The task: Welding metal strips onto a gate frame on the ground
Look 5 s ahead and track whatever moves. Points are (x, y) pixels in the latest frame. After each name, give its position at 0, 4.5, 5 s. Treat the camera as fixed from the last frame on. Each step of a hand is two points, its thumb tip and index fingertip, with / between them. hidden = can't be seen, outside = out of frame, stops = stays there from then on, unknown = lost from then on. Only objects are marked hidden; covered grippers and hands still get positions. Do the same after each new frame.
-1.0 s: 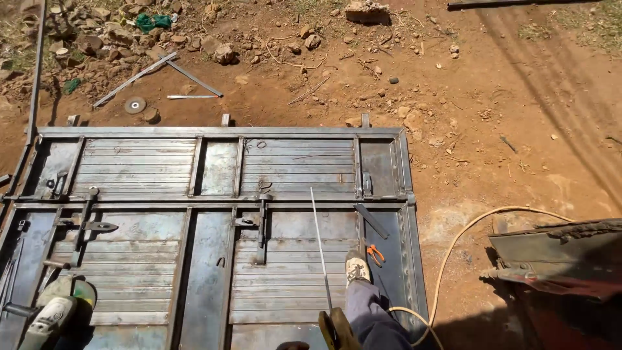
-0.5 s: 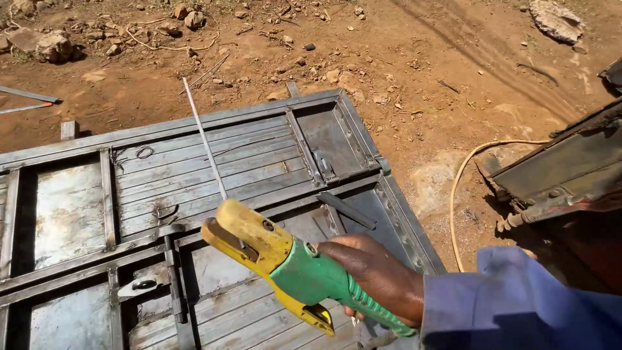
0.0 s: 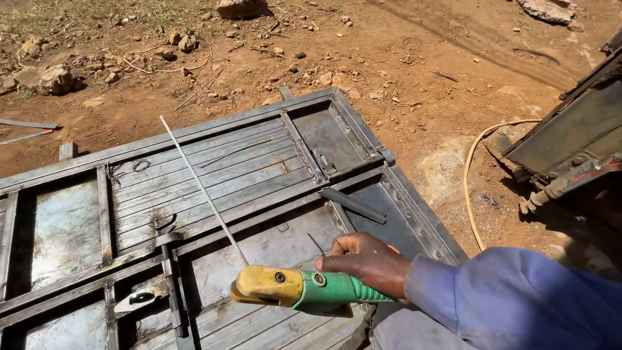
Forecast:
small U-shaped metal rod: (317, 245) (313, 143) (315, 144)
right hand: (316, 264)/(344, 266) (314, 144)/(319, 146) (317, 143)/(322, 146)

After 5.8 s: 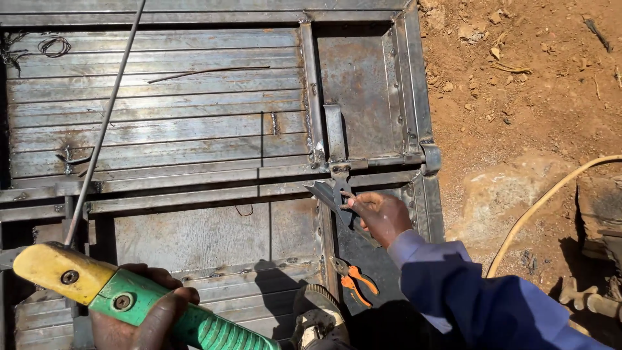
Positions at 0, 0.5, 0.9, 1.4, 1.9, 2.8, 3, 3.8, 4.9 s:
green and yellow electrode holder with welding rod: (109, 292) (100, 287) (101, 284) (100, 285) (103, 272) (174, 275) (169, 280) (164, 268) (164, 268)
small U-shaped metal rod: (348, 199) (345, 198) (345, 198) (344, 197) (347, 198) (353, 256) (355, 257) (355, 244) hidden
left hand: (180, 293)/(149, 280) (165, 288)/(137, 274) (161, 285)/(138, 273) (162, 286)/(135, 273) (150, 280)/(136, 253) (171, 259)/(175, 266) (165, 269)/(151, 273) (246, 215)/(245, 219) (253, 222)/(247, 222)
right hand: (351, 201)/(353, 207) (344, 201)/(352, 206) (343, 200)/(350, 207) (344, 198)/(349, 203) (349, 204)/(353, 207) (359, 258)/(357, 258) (360, 260)/(358, 260) (365, 242)/(358, 240) (364, 207)/(362, 214)

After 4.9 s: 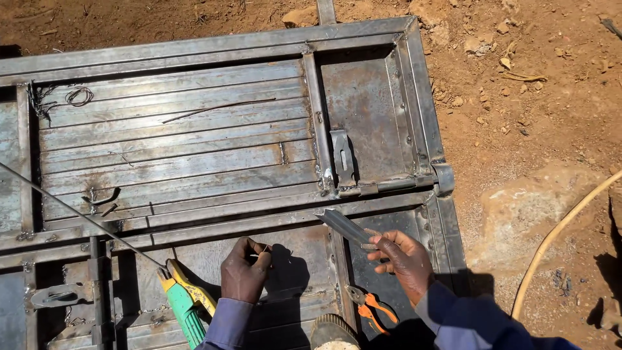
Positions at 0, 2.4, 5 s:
green and yellow electrode holder with welding rod: (183, 303) (183, 303) (186, 284)
short angle iron strip: (352, 231) (330, 270) (369, 237)
small bent wire piece: (261, 254) hidden (307, 257)
left hand: (266, 257)/(260, 257) outside (262, 308)/(215, 298)
right hand: (377, 238)/(376, 244) (308, 346)/(321, 349) (428, 324)/outside

